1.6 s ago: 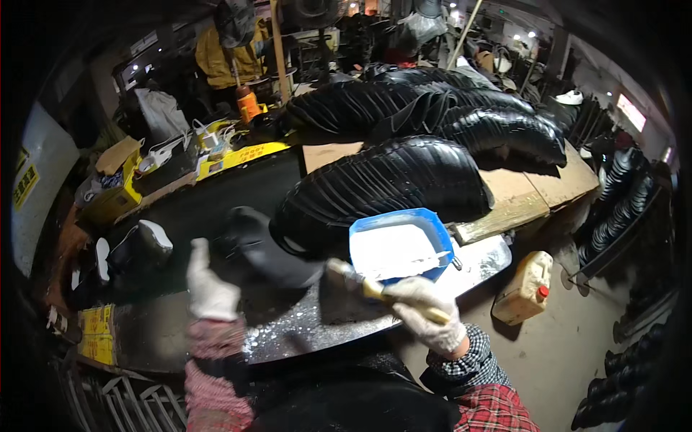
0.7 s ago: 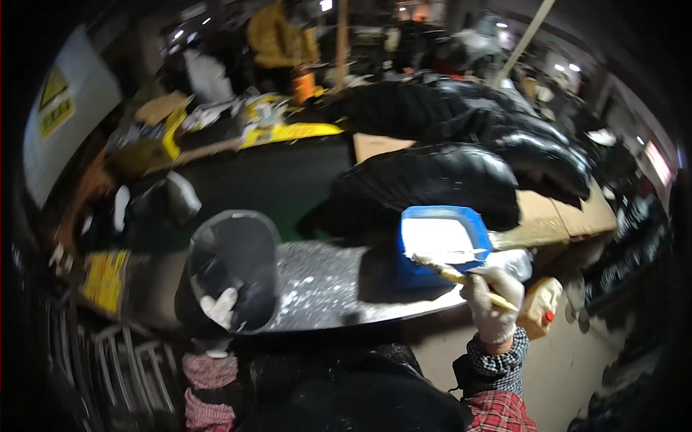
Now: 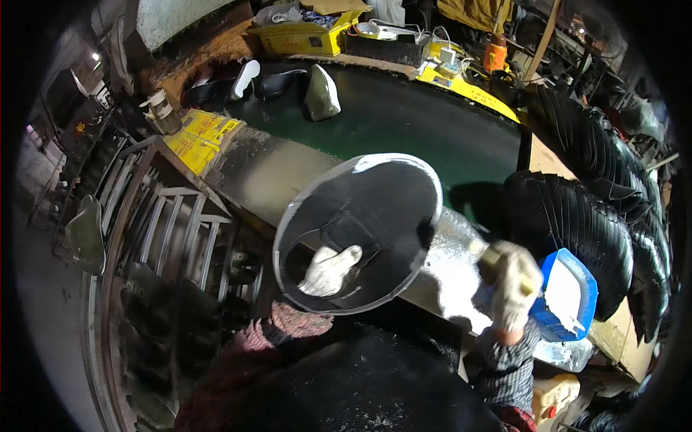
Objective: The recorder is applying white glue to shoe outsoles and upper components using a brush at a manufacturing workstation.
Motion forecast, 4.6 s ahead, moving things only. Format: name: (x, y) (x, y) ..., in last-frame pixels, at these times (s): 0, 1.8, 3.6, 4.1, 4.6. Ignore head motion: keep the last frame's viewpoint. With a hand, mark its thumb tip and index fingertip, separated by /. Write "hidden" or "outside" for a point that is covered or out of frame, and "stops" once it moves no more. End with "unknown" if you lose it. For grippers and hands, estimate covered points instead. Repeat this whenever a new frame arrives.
glue brush with wooden handle: (497, 262) (441, 289) (411, 298) (391, 275) (386, 297)
black shoe upper: (359, 232) (309, 101) stops
green shoe last with white sole: (84, 235) (84, 235) (359, 277) (368, 268) (374, 268)
left hand: (353, 253)/(358, 244) (179, 190)/(181, 173) (315, 298)/(337, 294) (315, 282)/(349, 293) (315, 277)/(351, 284)
right hand: (498, 251)/(490, 242) (462, 295)/(457, 290) (434, 271)/(428, 267) (395, 274)/(396, 277) (424, 294)/(416, 285)

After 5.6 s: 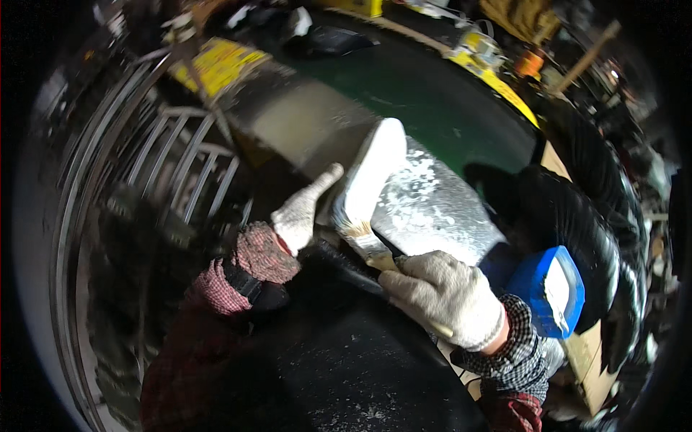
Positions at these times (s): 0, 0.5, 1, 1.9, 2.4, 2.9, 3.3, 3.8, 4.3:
glue brush with wooden handle: (381, 257) (624, 338) (619, 273) (575, 308) (576, 307) (461, 219) (331, 235) (484, 229) (451, 255)
green shoe last with white sole: (370, 176) (348, 50) stops
long stack of black shoe uppers: (568, 227) (568, 227) (560, 211) (539, 206) stops
black shoe upper: hidden hidden hidden (348, 153) (346, 155) (343, 180) (404, 166) (359, 169) (366, 124)
left hand: (334, 167)/(354, 181) (406, 108)/(408, 126) (470, 136)/(480, 145) (345, 175)/(353, 169) (341, 169)/(336, 171) (337, 188)/(345, 171) (374, 194)/(390, 178) (354, 186)/(370, 168) (372, 167)/(381, 149)
right hand: (405, 298)/(393, 278) (618, 329)/(623, 327) (603, 263)/(607, 267) (580, 306)/(580, 307) (577, 325)/(582, 313) (489, 217)/(479, 208) (333, 269)/(341, 231) (505, 244)/(501, 235) (461, 274)/(463, 259)

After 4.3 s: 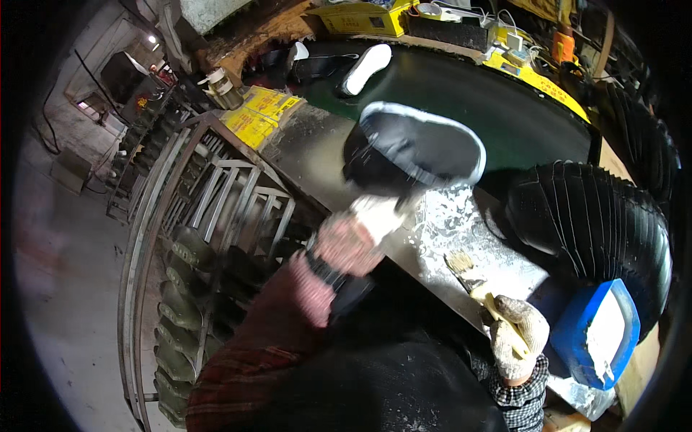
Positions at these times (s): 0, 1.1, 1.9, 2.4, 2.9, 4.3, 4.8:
glue brush with wooden handle: (487, 299) (456, 299) (634, 353) (524, 310) (444, 225) (409, 293) (406, 195)
black shoe upper: (414, 151) (341, 71) stops
green shoe last with white sole: hidden (196, 221) (354, 227) (378, 262) (385, 264) (380, 259) (362, 253)
left hand: (411, 202)/(418, 183) (202, 217)/(187, 221) (264, 248)/(335, 249) (334, 262)/(375, 287) (350, 268)/(383, 280) (346, 264)/(373, 272) (329, 261)/(354, 263)
right hand: (493, 322)/(502, 303) (471, 311)/(474, 301) (641, 346)/(637, 347) (543, 345)/(551, 327) (453, 237)/(450, 246) (436, 320)/(427, 301) (413, 216)/(397, 199)

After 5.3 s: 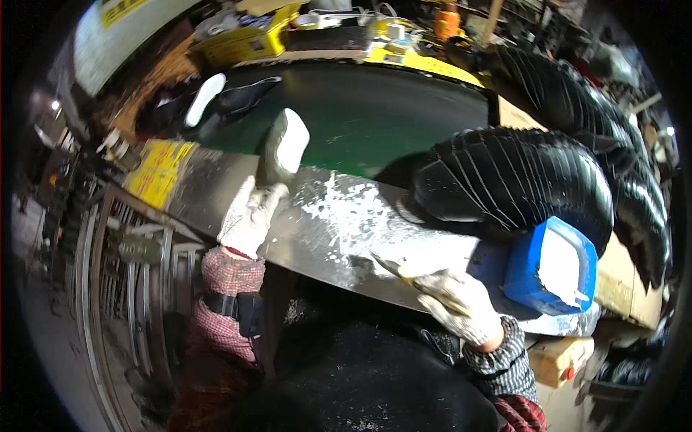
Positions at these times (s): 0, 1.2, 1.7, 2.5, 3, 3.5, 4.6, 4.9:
glue brush with wooden handle: (411, 281) (477, 262) (592, 283) (581, 310) (391, 204) (245, 314) (433, 288) (451, 268)
green shoe last with white sole: (284, 146) (271, 93) stops
black shoe upper: hidden (281, 202) (311, 192) (348, 237) (286, 253) (319, 218) (310, 226) (301, 127)
left hand: (281, 200)/(276, 179) (259, 222)/(256, 206) (262, 189)/(263, 177) (323, 234)/(332, 204) (298, 271)/(300, 242) (326, 257)/(338, 255) (308, 240)/(318, 212) (316, 158)/(319, 156)
right hand: (426, 298)/(424, 281) (491, 277)/(491, 260) (599, 282)/(596, 283) (596, 335)/(594, 320) (413, 213)/(409, 200) (261, 341)/(246, 307) (457, 283)/(452, 285) (471, 282)/(473, 274)

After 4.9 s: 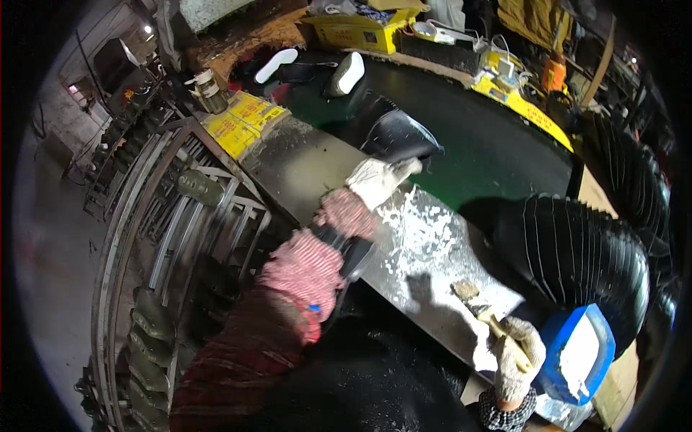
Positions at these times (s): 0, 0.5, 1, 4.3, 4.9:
glue brush with wooden handle: (489, 318) (491, 302) (424, 319) (392, 286) (437, 238)
black shoe upper: (395, 132) (331, 85) stops
green shoe last with white sole: (199, 188) (199, 188) (193, 196) (372, 281) (364, 260)
left hand: (401, 167)/(403, 165) (214, 174)/(182, 181) (182, 216)/(192, 206) (321, 288)/(343, 294) (310, 274)/(338, 283)
right hand: (502, 337)/(505, 330) (519, 316)/(509, 308) (431, 339)/(441, 325) (414, 319)/(409, 303) (434, 252)/(433, 234)

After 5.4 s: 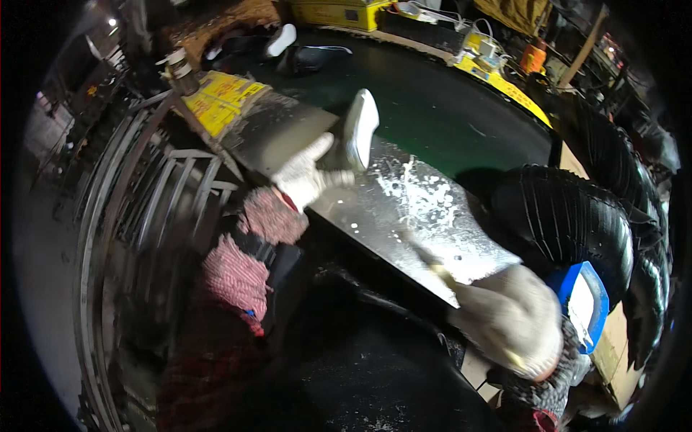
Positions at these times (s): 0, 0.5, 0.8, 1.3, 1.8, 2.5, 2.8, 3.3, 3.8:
glue brush with wooden handle: (443, 275) hidden hidden hidden hidden (567, 348) (497, 303) (610, 319) (575, 326)
long stack of black shoe uppers: (564, 218) (564, 218) (564, 218) (579, 225) (577, 234) stops
green shoe last with white sole: (360, 130) (351, 55) stops
short stack of black shoe uppers: hidden hidden hidden (547, 208) (366, 95) (270, 135) stops
black shoe upper: hidden hidden hidden hidden hidden (269, 110) (264, 120) (309, 149) (386, 219)
left hand: (334, 143)/(344, 139) (487, 157)/(489, 168) (520, 148)/(546, 168) (529, 166)/(555, 179) (244, 101)/(315, 66) (252, 102)/(241, 78) (233, 107)/(231, 100) (297, 180)/(321, 201) (393, 241)/(391, 242)
right hand: (464, 323)/(471, 295) (565, 365)/(583, 353) (554, 357)/(571, 345) (550, 356)/(566, 345) (541, 356)/(558, 345) (554, 348)/(573, 328) (502, 313)/(509, 301) (617, 319)/(612, 323) (584, 358)/(590, 343)

